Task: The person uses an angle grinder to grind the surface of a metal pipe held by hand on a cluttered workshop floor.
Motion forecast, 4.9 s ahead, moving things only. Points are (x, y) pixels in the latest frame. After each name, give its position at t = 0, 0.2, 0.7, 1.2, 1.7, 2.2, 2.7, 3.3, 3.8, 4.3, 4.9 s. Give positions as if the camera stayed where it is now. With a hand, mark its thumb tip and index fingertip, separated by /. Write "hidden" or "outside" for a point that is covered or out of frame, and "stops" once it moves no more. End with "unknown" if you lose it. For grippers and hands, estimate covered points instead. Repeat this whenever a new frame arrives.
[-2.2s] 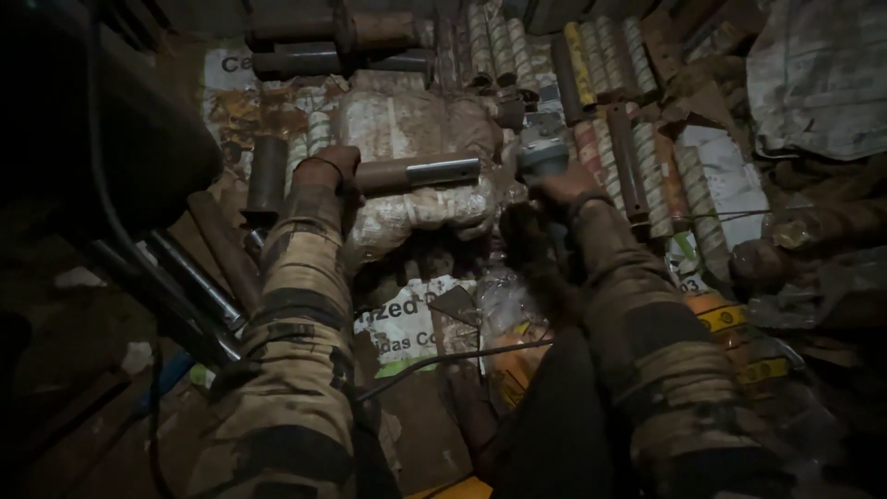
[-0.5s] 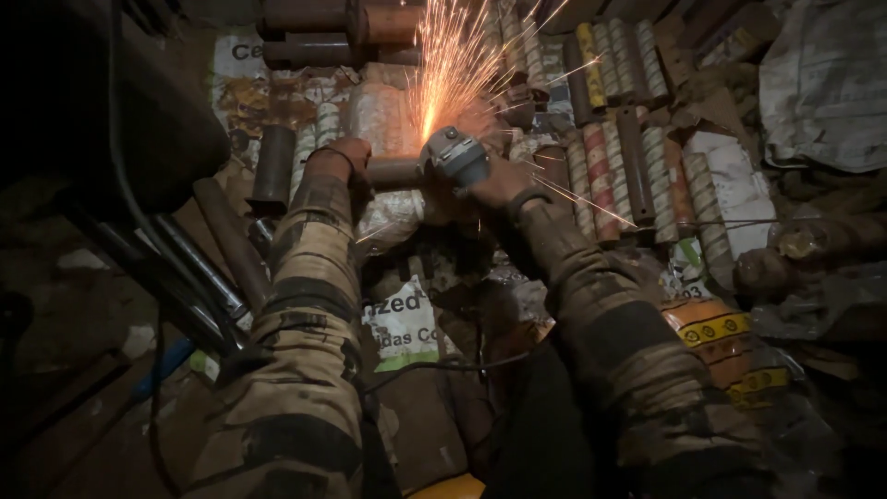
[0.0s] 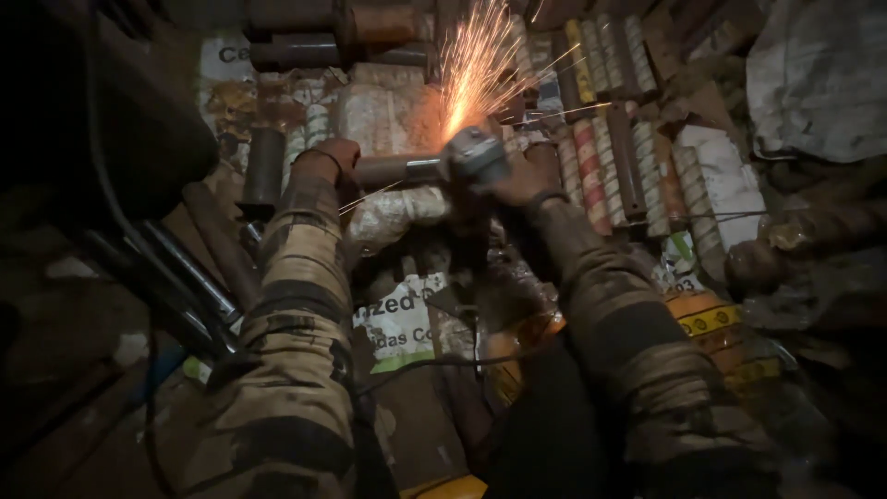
grey corded angle grinder: (485, 169) (539, 172) (526, 170) (507, 171) (463, 174) (529, 168) (576, 150) (550, 146) (531, 151) (526, 151) (521, 155)
left hand: (353, 188)/(351, 166) (358, 200)/(351, 171) (361, 202)/(355, 174) (364, 204)/(357, 172) (356, 180)/(357, 167) (356, 187)/(351, 175) (366, 196)/(360, 171) (376, 191)/(362, 156) (378, 183)/(360, 154) (372, 176)/(362, 151) (367, 174)/(365, 149)
right hand: (475, 191)/(502, 163) (523, 187)/(547, 180) (514, 188)/(525, 173) (498, 192)/(511, 177) (464, 195)/(477, 175) (512, 191)/(531, 172) (561, 165)/(578, 174) (539, 148)/(576, 109) (521, 161)/(538, 173) (516, 165)/(532, 170) (511, 163)/(528, 161)

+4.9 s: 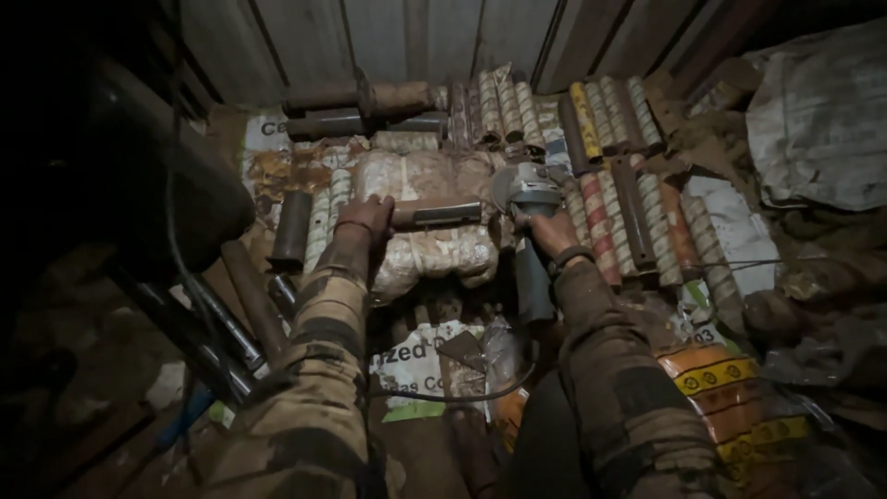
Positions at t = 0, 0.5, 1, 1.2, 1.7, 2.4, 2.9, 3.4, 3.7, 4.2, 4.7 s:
grey corded angle grinder: (535, 211) (528, 212) (519, 218) (515, 218) (480, 219) (498, 221) (547, 217) (525, 220) (512, 219) (466, 223) (510, 221)
left hand: (389, 229)/(389, 206) (367, 227)/(371, 205) (368, 230)/(373, 205) (369, 231)/(373, 205) (369, 232)/(373, 210) (369, 234)/(371, 211) (367, 231)/(372, 205) (363, 232)/(371, 208) (364, 225)/(372, 209) (366, 234)/(373, 212) (366, 236)/(371, 213)
right hand: (525, 218)/(542, 216) (519, 222)/(535, 218) (503, 231)/(539, 195) (499, 232)/(528, 196) (469, 241)/(493, 232) (481, 237)/(501, 219) (525, 237)/(545, 237) (511, 236)/(523, 232) (504, 227)/(518, 207) (452, 244)/(464, 209) (497, 230)/(514, 220)

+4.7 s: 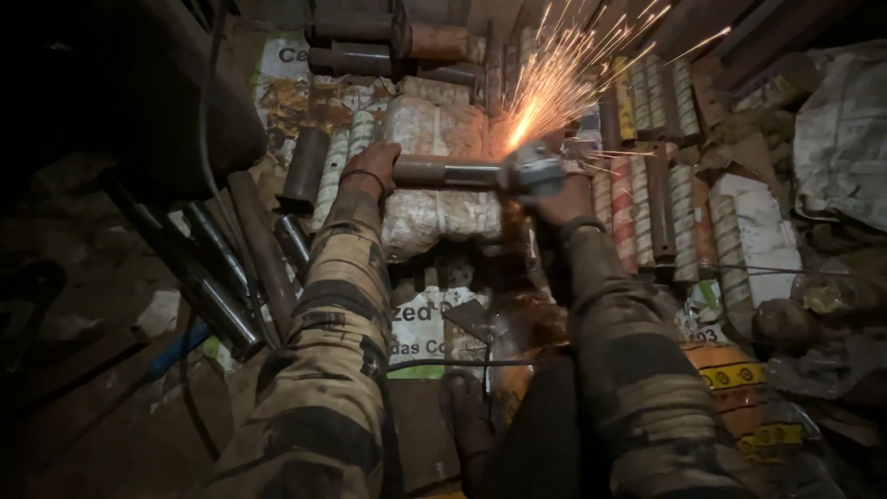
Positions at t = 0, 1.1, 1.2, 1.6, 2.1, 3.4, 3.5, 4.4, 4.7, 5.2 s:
grey corded angle grinder: (542, 186) (548, 184) (539, 183) (497, 180) (517, 185) (537, 187) (529, 185) (565, 183) (570, 192) (550, 181)
right hand: (527, 193)/(545, 185) (536, 202)/(562, 185) (528, 199)/(559, 184) (484, 205)/(503, 182) (509, 209)/(535, 197) (524, 206)/(549, 186) (517, 208)/(538, 193) (545, 210)/(567, 191) (551, 213)/(567, 206) (535, 202)/(556, 184)

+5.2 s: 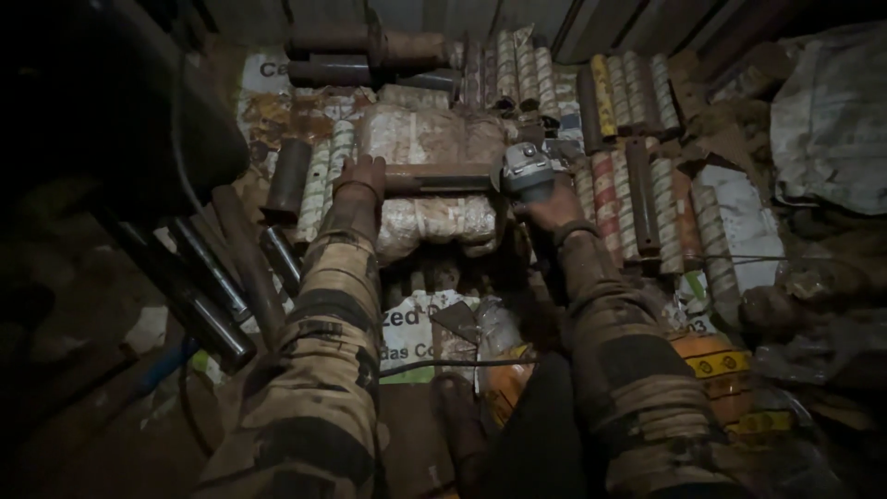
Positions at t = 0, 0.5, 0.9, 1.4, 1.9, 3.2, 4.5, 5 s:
grey corded angle grinder: (534, 187) (527, 191) (503, 190) (477, 191) (524, 191) (494, 189) (545, 190) (547, 192)
right hand: (520, 208)/(540, 190) (517, 213)/(551, 191) (498, 211)/(522, 197) (467, 214)/(483, 178) (508, 213)/(525, 193) (486, 211)/(508, 201) (530, 202)/(543, 183) (532, 210)/(548, 200)

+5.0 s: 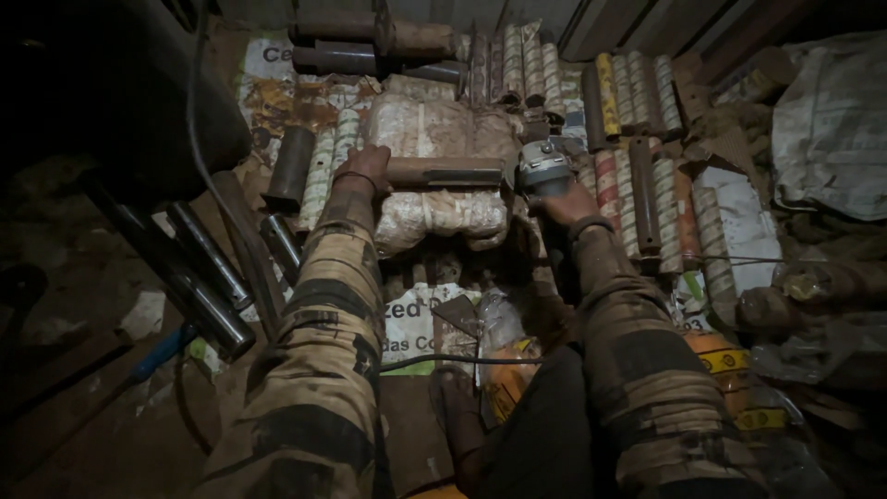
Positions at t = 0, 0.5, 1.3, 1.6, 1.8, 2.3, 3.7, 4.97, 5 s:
grey corded angle grinder: (549, 184) (545, 184) (488, 182) (488, 181) (536, 182) (546, 183) (546, 185) (484, 184) (488, 184)
right hand: (533, 203)/(549, 192) (531, 202)/(549, 192) (481, 206)/(501, 186) (480, 206)/(500, 180) (524, 201)/(541, 187) (531, 204)/(548, 188) (534, 206)/(548, 190) (481, 211)/(498, 185) (482, 212)/(500, 188)

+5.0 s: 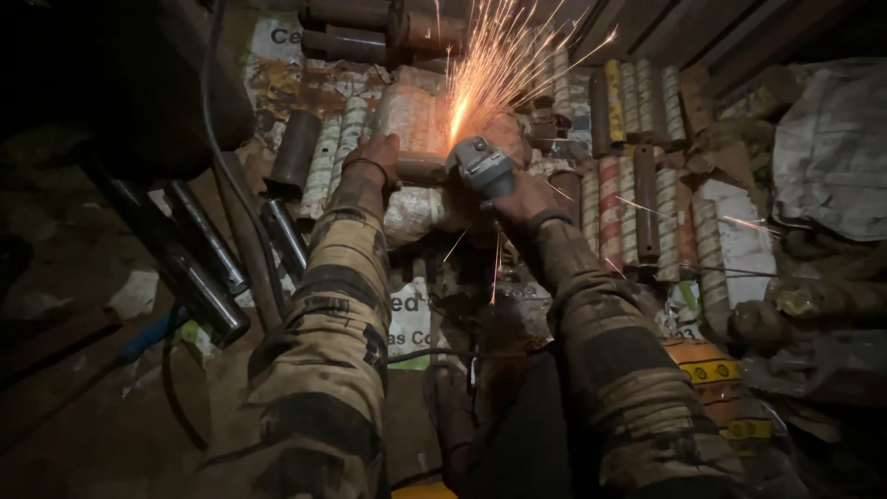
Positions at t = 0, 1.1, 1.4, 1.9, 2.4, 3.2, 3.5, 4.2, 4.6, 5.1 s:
grey corded angle grinder: (495, 180) (555, 186) (544, 186) (492, 183) (523, 186) (550, 186) (531, 184) (488, 180) (560, 180) (554, 184)
right hand: (488, 208)/(507, 185) (541, 208)/(558, 192) (530, 202)/(545, 193) (491, 205)/(508, 188) (514, 208)/(530, 190) (538, 203)/(561, 187) (521, 205)/(546, 187) (483, 206)/(503, 178) (543, 206)/(560, 197) (539, 203)/(556, 183)

